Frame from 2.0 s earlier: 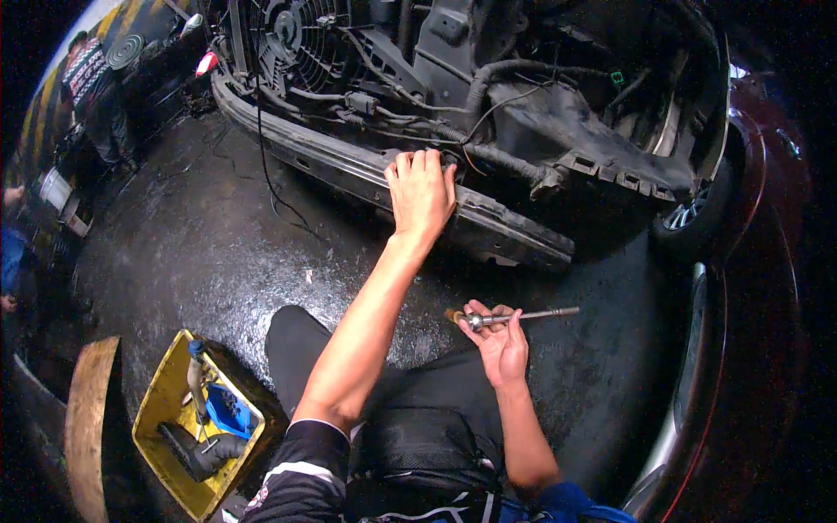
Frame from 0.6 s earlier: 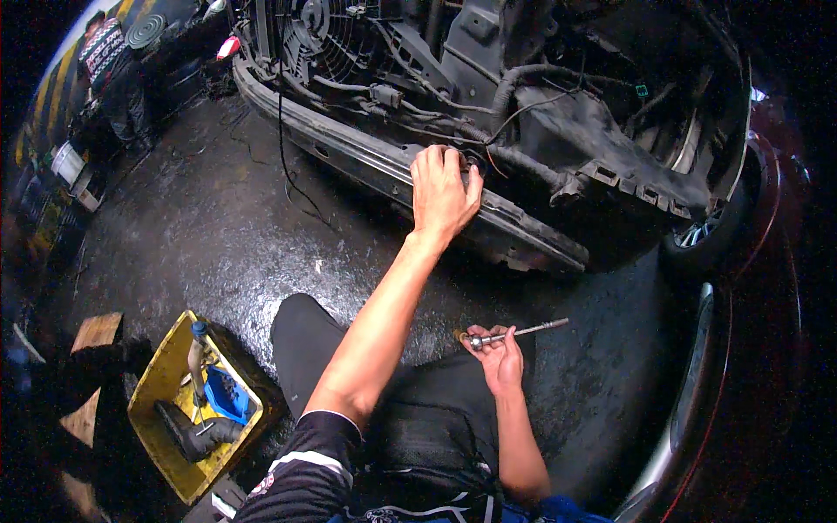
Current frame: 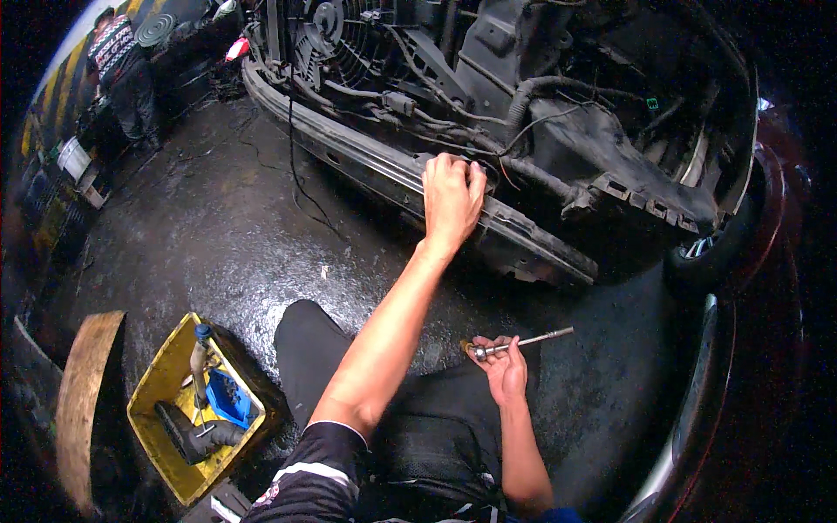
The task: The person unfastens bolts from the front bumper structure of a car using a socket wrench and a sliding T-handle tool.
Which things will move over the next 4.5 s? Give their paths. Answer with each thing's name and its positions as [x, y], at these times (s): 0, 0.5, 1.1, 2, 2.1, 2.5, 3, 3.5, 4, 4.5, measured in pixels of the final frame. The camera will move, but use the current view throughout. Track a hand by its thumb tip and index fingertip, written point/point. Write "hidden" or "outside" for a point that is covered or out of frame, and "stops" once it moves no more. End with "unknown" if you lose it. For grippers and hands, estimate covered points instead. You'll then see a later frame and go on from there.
ratchet wrench with yellow handle: [472, 350] [470, 350] [422, 367] [412, 288] [412, 281] [383, 249] [370, 286] [367, 276] [362, 276] [308, 223]
steel extension bar with socket: [532, 340] [525, 335] [435, 311] [436, 207] [431, 207] [417, 188] [397, 182] [402, 179] [402, 187] [407, 180]
small dark bolt: hidden [322, 287] [246, 446] hidden hidden hidden hidden hidden hidden hidden
left hand: [479, 167]/[467, 169] [312, 289]/[317, 293] [250, 449]/[244, 446] [427, 305]/[405, 257] [422, 297]/[407, 253] [386, 260]/[382, 219] [350, 199]/[370, 197] [366, 200]/[382, 217] [386, 205]/[385, 216] [389, 208]/[378, 191]
right hand: [519, 336]/[498, 342] [513, 334]/[493, 340] [432, 327]/[422, 332] [426, 246]/[411, 241] [420, 241]/[406, 237] [398, 219]/[381, 213] [533, 289]/[503, 273] [596, 275]/[581, 252] stops

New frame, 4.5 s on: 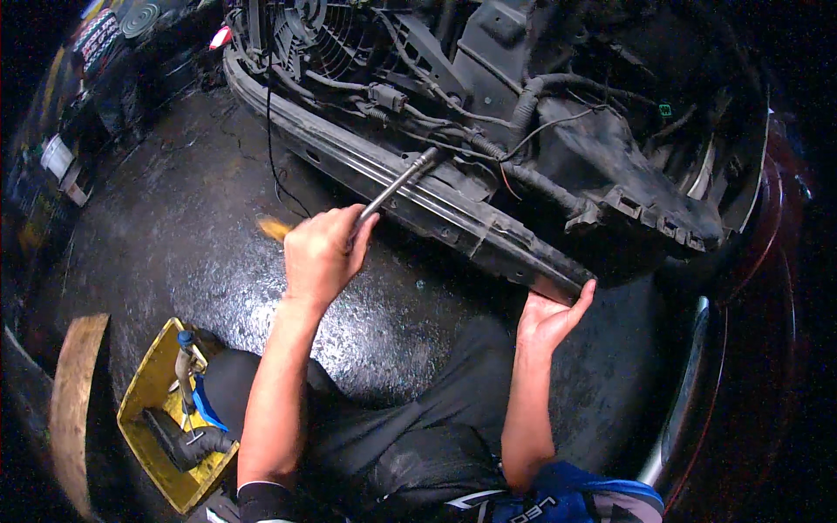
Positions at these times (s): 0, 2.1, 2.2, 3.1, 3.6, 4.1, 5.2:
ratchet wrench with yellow handle: [285, 235] [342, 249] [367, 301] [348, 282] [277, 231] [352, 239] [285, 248]
left hand: [374, 217]/[363, 198] [353, 196]/[362, 226] [342, 183]/[366, 220] [355, 199]/[366, 216] [373, 212]/[361, 228] [354, 202]/[362, 219] [367, 211]/[362, 219]

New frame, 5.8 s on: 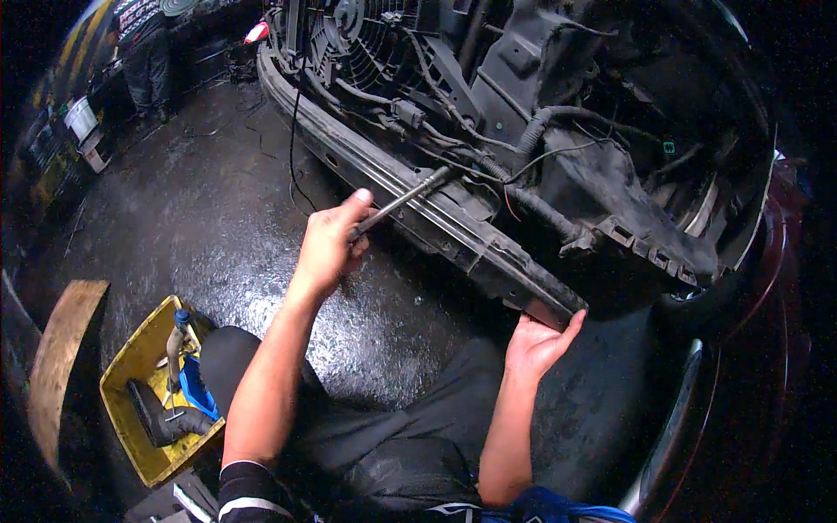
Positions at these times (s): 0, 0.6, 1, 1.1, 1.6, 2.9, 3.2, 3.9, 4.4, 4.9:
ratchet wrench with yellow handle: [351, 248] [350, 296] [381, 288] [385, 293] [411, 350] [304, 363] [178, 289] [212, 51] [215, 68] [217, 78]
steel extension bar with socket: [403, 200] [412, 201] [417, 217] [422, 219] [435, 259] [287, 301] [176, 236] [235, 38] [253, 54] [255, 62]
left hand: [365, 205]/[379, 218] [369, 227]/[374, 237] [385, 260]/[386, 264] [383, 250]/[380, 257] [412, 200]/[422, 173] [194, 378]/[194, 385] [193, 475]/[203, 487] [101, 154]/[100, 172] [164, 69]/[162, 79] [203, 64]/[201, 75]
right hand: [584, 317]/[570, 291] [417, 226]/[401, 217] [404, 234]/[389, 236] [409, 237]/[396, 240] [425, 291]/[414, 296] [286, 326]/[281, 341] [168, 244]/[172, 268] [223, 40]/[228, 47] [237, 59]/[241, 62] [235, 69]/[243, 70]

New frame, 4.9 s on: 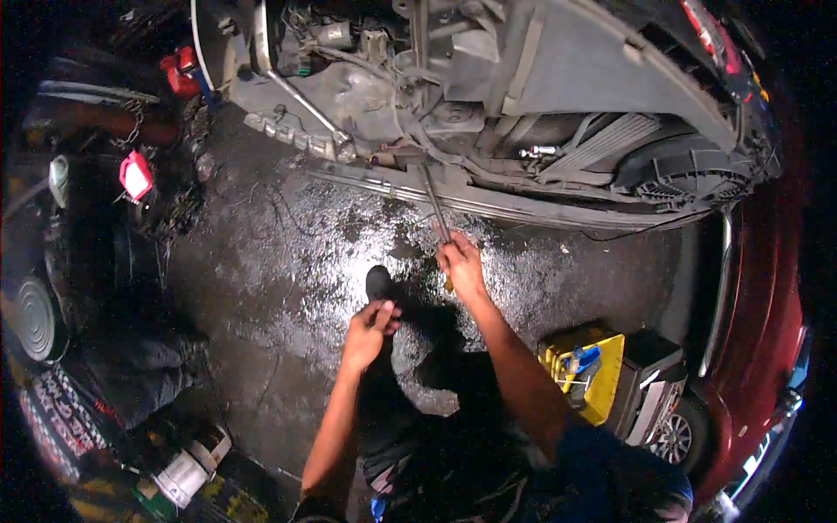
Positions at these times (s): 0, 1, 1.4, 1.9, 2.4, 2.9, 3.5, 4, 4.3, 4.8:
ratchet wrench with yellow handle: [449, 280] [415, 261] [423, 262] [419, 255] [424, 249] [320, 140] [329, 143] [336, 146] stops
steel extension bar with socket: [435, 207] [433, 211] [429, 211] [429, 208] [425, 209] [425, 196] [425, 230] [432, 202] [425, 210] [422, 212]
left hand: [391, 300]/[396, 305] [408, 190]/[410, 186] [408, 197]/[419, 203] [426, 199]/[434, 202] [429, 198]/[435, 194] [424, 194]/[440, 194] [431, 203]/[438, 207] [433, 195]/[441, 195] [426, 192]/[441, 191] [421, 195]/[429, 189]
right hand: [446, 246]/[438, 232] [438, 237]/[425, 221] [426, 231]/[419, 224] [418, 256]/[420, 244] [421, 260]/[426, 251] [334, 159]/[337, 138] [293, 83]/[295, 71] [430, 233]/[430, 225] [437, 242]/[413, 251] [426, 244]/[416, 249]

